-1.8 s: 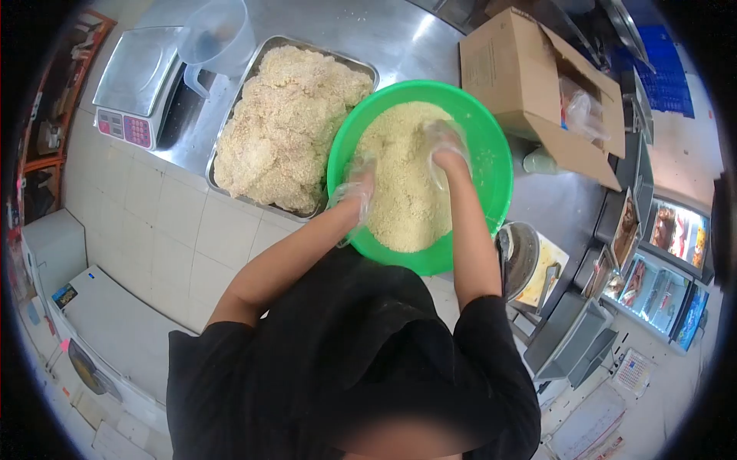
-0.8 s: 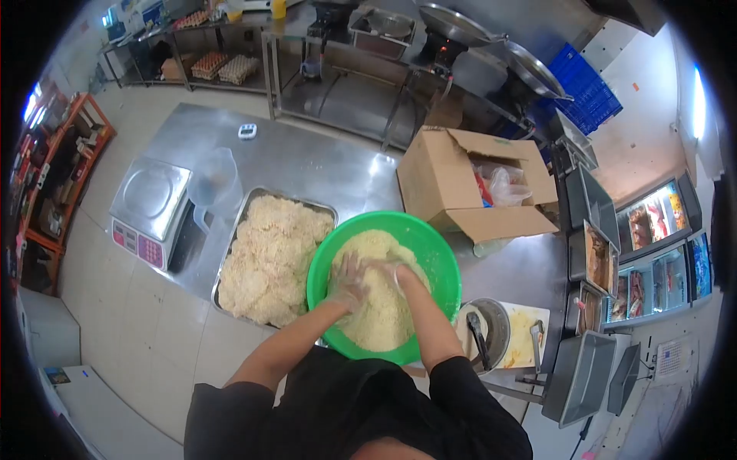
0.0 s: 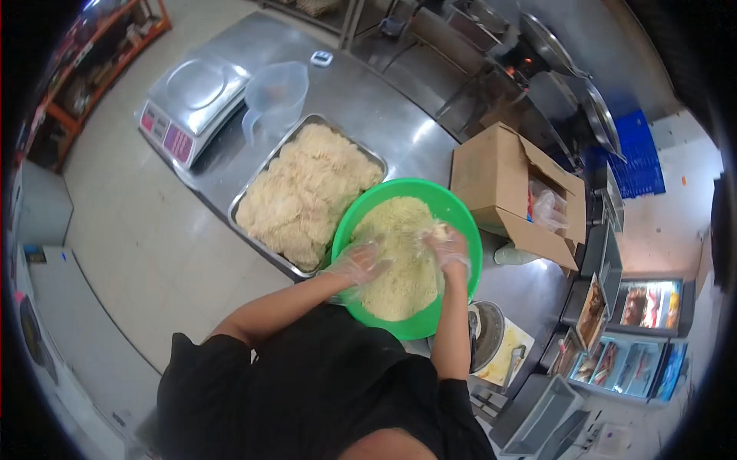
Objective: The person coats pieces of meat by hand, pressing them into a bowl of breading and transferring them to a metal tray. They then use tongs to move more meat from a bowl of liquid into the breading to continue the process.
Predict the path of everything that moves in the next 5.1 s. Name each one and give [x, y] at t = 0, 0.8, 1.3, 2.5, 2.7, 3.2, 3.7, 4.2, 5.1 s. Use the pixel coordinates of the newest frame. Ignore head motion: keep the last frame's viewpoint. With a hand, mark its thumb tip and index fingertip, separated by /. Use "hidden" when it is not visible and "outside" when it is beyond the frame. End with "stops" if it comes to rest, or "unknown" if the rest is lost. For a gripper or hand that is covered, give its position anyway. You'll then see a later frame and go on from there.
breaded piece of meat: [439, 233] [358, 169] [351, 157] hidden hidden hidden hidden hidden hidden
breaded piece of meat: hidden hidden hidden [400, 270] [424, 255] hidden hidden hidden [428, 254]
left hand: [385, 267]/[384, 237] [346, 155]/[324, 149] [343, 146]/[340, 128] [403, 244]/[395, 237] [400, 228]/[388, 218] [386, 241]/[376, 237] [382, 245]/[371, 239] [382, 249]/[373, 247] [397, 256]/[380, 238]
right hand: [424, 233]/[440, 220] [363, 162]/[387, 158] [361, 163]/[376, 155] [421, 260]/[408, 259] [442, 254]/[446, 252] [438, 257]/[417, 255] [418, 217]/[429, 216] [420, 218]/[431, 216] [426, 252]/[441, 241]

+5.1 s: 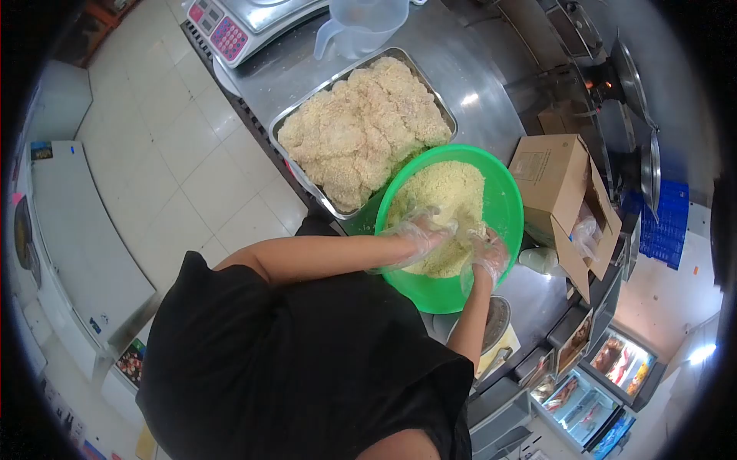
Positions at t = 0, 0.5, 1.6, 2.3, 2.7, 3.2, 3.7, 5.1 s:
metal tongs with black handles: hidden hidden [481, 322] [463, 319] [482, 332] [472, 334] [466, 321] [483, 345]
breaded piece of meat: [472, 235] [420, 172] hidden hidden hidden hidden hidden hidden
battered piece of meat: hidden hidden [478, 305] [478, 305] [494, 316] [491, 309] [485, 306] [498, 315]
left hand: [452, 231]/[436, 204] [409, 160]/[428, 163] [398, 115]/[398, 90] [394, 111]/[388, 84] [393, 108]/[382, 78] [396, 110]/[387, 84] stops
right hand: [472, 233]/[488, 227] [435, 173]/[447, 159] [484, 331]/[492, 336] [478, 343]/[482, 335] [492, 351]/[494, 352] [478, 353]/[486, 351] [470, 339]/[476, 340] [479, 361]/[497, 360]

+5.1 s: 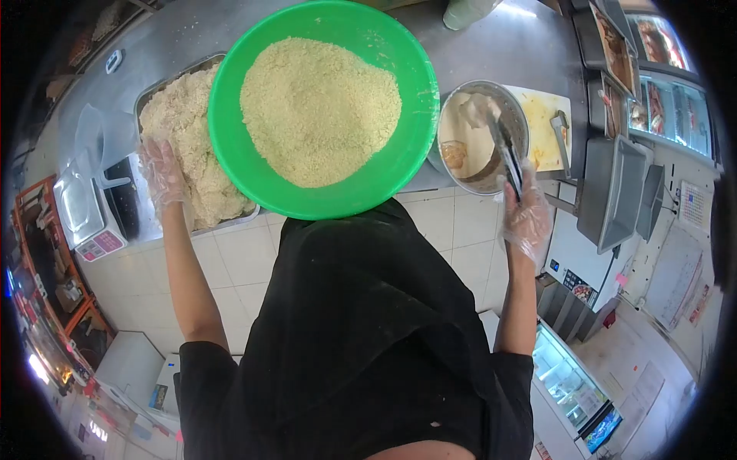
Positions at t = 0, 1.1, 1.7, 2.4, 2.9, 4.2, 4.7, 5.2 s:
metal tongs with black handles: [507, 152] [489, 120] [485, 165] [488, 153] [485, 128] [498, 139] [502, 137] [506, 134]
battered piece of meat: [476, 110] [283, 99] stops
battered piece of meat: [454, 154] [454, 154] [454, 154] [455, 115] [452, 117] [461, 115] hidden hidden
left hand: [165, 140]/[148, 135] [158, 158]/[129, 146] unknown
right hand: [509, 184]/[531, 162] [490, 159]/[507, 132] [512, 176]/[513, 166] [507, 168]/[517, 145] [511, 149]/[511, 139] [512, 163]/[515, 154] [475, 144]/[488, 134] [467, 150]/[486, 137]

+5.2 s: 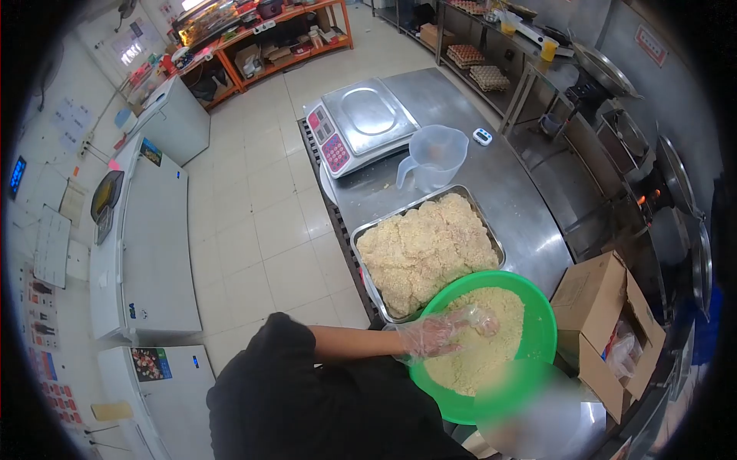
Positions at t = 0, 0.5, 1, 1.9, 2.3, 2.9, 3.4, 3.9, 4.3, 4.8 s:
metal tongs with black handles: [499, 458] [503, 459] outside [465, 393] [484, 452] stops
battered piece of meat: hidden hidden [512, 444] [477, 353] [474, 352] [474, 352] hidden hidden hidden hidden
left hand: [458, 345]/[468, 319] [455, 343]/[466, 317] [463, 343]/[480, 322] [466, 313]/[458, 299] [461, 330]/[452, 312] [459, 340]/[461, 352] [469, 339]/[469, 347] [455, 318]/[449, 329] [458, 325]/[449, 330] [453, 344]/[448, 350]
right hand: [481, 443]/[493, 448] outside outside [466, 409]/[485, 403] [478, 456]/outside [486, 375]/[473, 363] [484, 370]/[472, 361] [467, 335]/[470, 336] [474, 334]/[474, 334] [466, 360]/[468, 362]

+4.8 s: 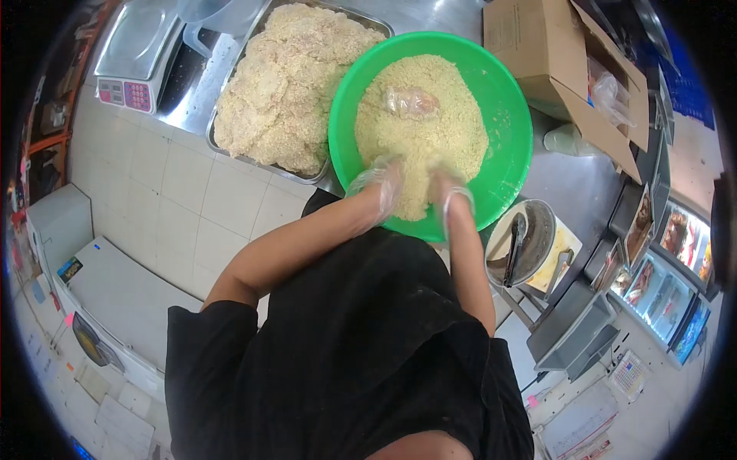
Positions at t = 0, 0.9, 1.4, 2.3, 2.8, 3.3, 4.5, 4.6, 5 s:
battered piece of meat: hidden [451, 156] [256, 63] hidden hidden hidden hidden hidden hidden
left hand: [399, 158]/[399, 165] [379, 150]/[371, 151] [220, 92]/[233, 85] [415, 154]/[390, 144] [393, 77]/[377, 66] [382, 108]/[364, 100] [381, 171]/[383, 141] [396, 139]/[382, 138] [388, 130]/[377, 133]
right hand: [427, 165]/[431, 162] [442, 163]/[466, 141] [266, 53]/[307, 34] [440, 149]/[425, 161] [461, 101]/[463, 105] [376, 95]/[378, 96] [395, 100]/[402, 106] [396, 109]/[404, 111] [413, 114]/[426, 107]

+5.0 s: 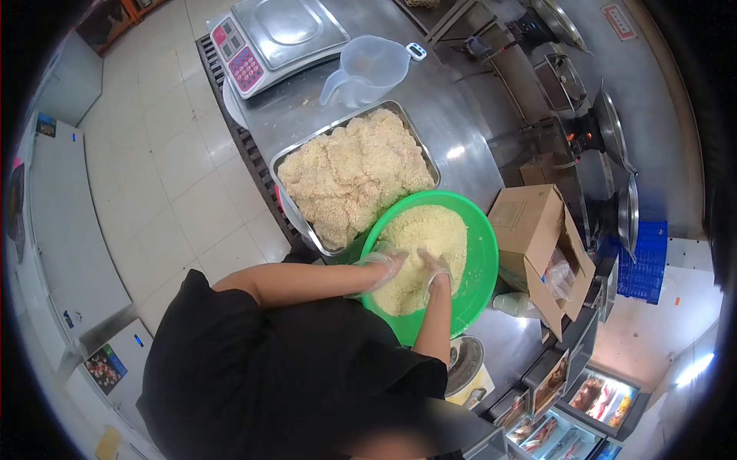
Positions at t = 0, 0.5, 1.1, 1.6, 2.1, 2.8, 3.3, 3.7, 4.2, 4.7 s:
battered piece of meat: hidden [434, 254] [454, 184] [410, 147] hidden hidden hidden hidden hidden hidden
left hand: [407, 249]/[391, 246] [409, 250]/[396, 251] [399, 185]/[386, 175] [402, 136]/[404, 122] [441, 156]/[448, 135] [451, 265]/[449, 253] [425, 314]/[427, 297] [398, 434]/[414, 414] [441, 399]/[443, 393] [492, 325]/[492, 329]
right hand: [424, 246]/[431, 245] [430, 244]/[446, 242] [460, 177]/[479, 175] [420, 143]/[438, 143] [453, 244]/[446, 253] [422, 314]/[452, 310] [408, 334]/[407, 332] [448, 373]/[453, 369] [461, 374]/[459, 363] [512, 358]/[520, 351]

